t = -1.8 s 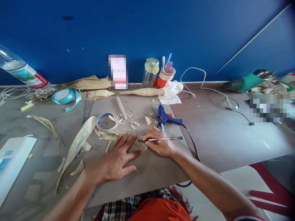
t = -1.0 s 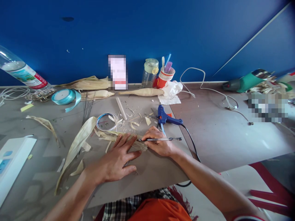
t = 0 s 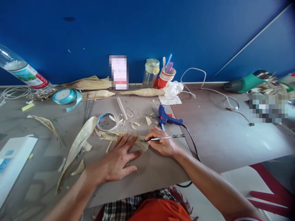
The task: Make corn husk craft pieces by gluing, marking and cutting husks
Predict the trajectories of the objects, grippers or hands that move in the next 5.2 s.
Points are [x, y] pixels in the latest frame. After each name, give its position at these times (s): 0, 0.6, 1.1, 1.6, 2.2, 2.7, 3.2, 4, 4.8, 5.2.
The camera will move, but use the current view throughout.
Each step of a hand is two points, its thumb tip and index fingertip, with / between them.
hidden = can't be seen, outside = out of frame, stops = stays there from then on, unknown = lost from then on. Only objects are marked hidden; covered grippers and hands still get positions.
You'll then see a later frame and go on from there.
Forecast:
black and white pen: [164, 138] [167, 136] [168, 134] [169, 133] [168, 133] [168, 134] [168, 133] [167, 134] [169, 142] [155, 148]
left hand: [134, 167]/[142, 154] [134, 167]/[142, 154] [134, 167]/[142, 154] [134, 167]/[141, 154] [135, 168]/[141, 154] [135, 167]/[141, 154] [135, 167]/[141, 154] [134, 167]/[142, 154] [133, 165]/[142, 154] [133, 159]/[140, 152]
right hand: [150, 141]/[147, 142] [152, 141]/[150, 143] [154, 141]/[153, 143] [155, 141]/[154, 143] [154, 141]/[153, 142] [154, 142]/[152, 143] [155, 142]/[154, 143] [153, 143]/[153, 145] [153, 132]/[147, 125] [149, 141]/[142, 133]

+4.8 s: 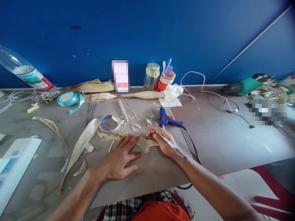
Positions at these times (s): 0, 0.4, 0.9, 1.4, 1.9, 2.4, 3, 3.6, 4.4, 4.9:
pale corn husk piece: [142, 142] [141, 143] [137, 141] [142, 128] [141, 131] [130, 139] [126, 124] [123, 124] stops
black and white pen: [170, 144] [159, 150] [158, 153] [173, 151] [180, 154] [173, 175] [159, 155] [146, 150] [147, 147] [138, 142]
left hand: [134, 166]/[142, 155] [134, 161]/[141, 154] [130, 146]/[133, 146] [127, 138]/[129, 136] [130, 142]/[136, 133] [112, 130]/[111, 115] [120, 139]/[127, 132] [119, 134]/[124, 130] [130, 136]/[129, 133] [124, 134]/[122, 134]
right hand: [154, 134]/[147, 127] [150, 142]/[143, 135] [151, 143]/[144, 138] [154, 137]/[152, 131] [154, 138]/[154, 130] [145, 148]/[145, 138] [138, 135]/[141, 126] [133, 131]/[136, 125] [135, 130]/[137, 121] [141, 133]/[134, 127]

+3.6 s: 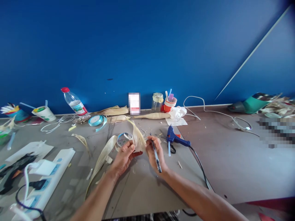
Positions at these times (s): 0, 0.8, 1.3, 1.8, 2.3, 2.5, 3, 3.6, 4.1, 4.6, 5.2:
pale corn husk piece: [138, 138] [138, 138] [137, 138] [127, 132] [115, 130] [116, 128] [121, 128] [126, 131] stops
black and white pen: [156, 155] [157, 153] [150, 154] [149, 157] stops
blue hot glue gun: [174, 138] [174, 138] [174, 138] [174, 138] [174, 138] [174, 138] [174, 138] [175, 137] [176, 137] [196, 143] [192, 142]
left hand: [135, 145]/[139, 143] [143, 148]/[142, 146] [138, 147]/[137, 147] [129, 140]/[125, 145] [120, 137]/[119, 138] [120, 137]/[118, 136] [124, 138]/[123, 137] [127, 140]/[128, 139] [127, 140]/[127, 140] [128, 140]/[128, 138] [129, 140]/[129, 138]
right hand: [145, 143]/[147, 139] [147, 143]/[149, 136] [152, 148]/[146, 143] [152, 144]/[146, 139] [152, 141]/[148, 135] [150, 142]/[146, 137] [150, 142]/[146, 138] [183, 144]/[183, 139] [186, 143]/[182, 138] [209, 150]/[203, 145] [203, 149]/[199, 144]

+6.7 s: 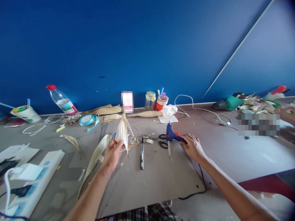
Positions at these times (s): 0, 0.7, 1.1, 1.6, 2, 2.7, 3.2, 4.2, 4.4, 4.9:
pale corn husk piece: [122, 131] [122, 131] [122, 131] [123, 131] [121, 130] [123, 132] [122, 132] [125, 133] [125, 133] [130, 133]
blue hot glue gun: [173, 136] [182, 135] stops
black-handled scissors: [159, 140] [159, 140] [159, 140] [159, 140] [159, 140] [155, 136] [144, 133] [145, 142] [144, 142] [142, 141]
right hand: [181, 141]/[179, 137] [189, 141]/[188, 138] [188, 141]/[187, 138] [186, 136]/[185, 131] [155, 139]/[152, 137] [164, 139]/[161, 137] [158, 138]/[147, 129] [141, 150]/[140, 148] [139, 150]/[139, 149] [138, 152]/[136, 148]

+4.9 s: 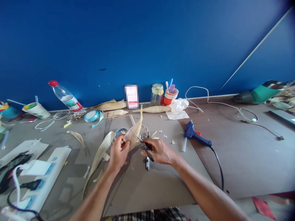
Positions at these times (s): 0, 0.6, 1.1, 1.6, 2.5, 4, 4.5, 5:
pale corn husk piece: [134, 131] [134, 131] [119, 129] [118, 131] [116, 129] [118, 138] [117, 138] [121, 140]
black-handled scissors: [145, 146] [145, 146] [145, 150] [142, 158] [142, 157] [140, 151] stops
left hand: [130, 143]/[128, 139] [131, 142]/[128, 138] [123, 136]/[121, 135] [122, 136]/[121, 138] [122, 137]/[121, 136] [123, 137]/[126, 139] [124, 137]/[124, 140] [128, 138]/[129, 139]
right hand: [143, 152]/[141, 148] [144, 151]/[142, 148] [142, 155]/[140, 149] [138, 165]/[137, 161] [138, 165]/[136, 159] [137, 158]/[134, 152] [137, 160]/[135, 155] [137, 158]/[135, 153]

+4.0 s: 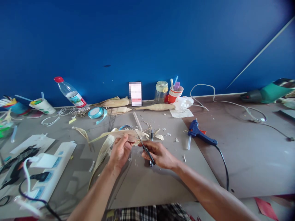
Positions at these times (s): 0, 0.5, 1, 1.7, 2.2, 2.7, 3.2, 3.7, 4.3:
pale corn husk piece: [123, 134] [122, 134] [126, 136] [127, 135] [125, 136] [139, 139] [143, 136] [127, 129] [130, 129]
black-handled scissors: [144, 148] [143, 150] [144, 149] [144, 148] [152, 140] [151, 137] [154, 136] [146, 152] [143, 153]
left hand: [128, 134]/[130, 135] [128, 133]/[129, 137] [132, 135]/[133, 136] [132, 135]/[133, 134] [134, 136]/[135, 135] [146, 149]/[145, 149] [146, 147]/[144, 149] [132, 136]/[129, 142] [136, 138]/[132, 144]
right hand: [141, 154]/[138, 149] [141, 157]/[139, 152] [141, 154]/[139, 150] [142, 152]/[138, 150] [148, 145]/[146, 140] [144, 147]/[146, 135] [147, 143]/[150, 133] [143, 157]/[142, 151] [141, 158]/[140, 154]

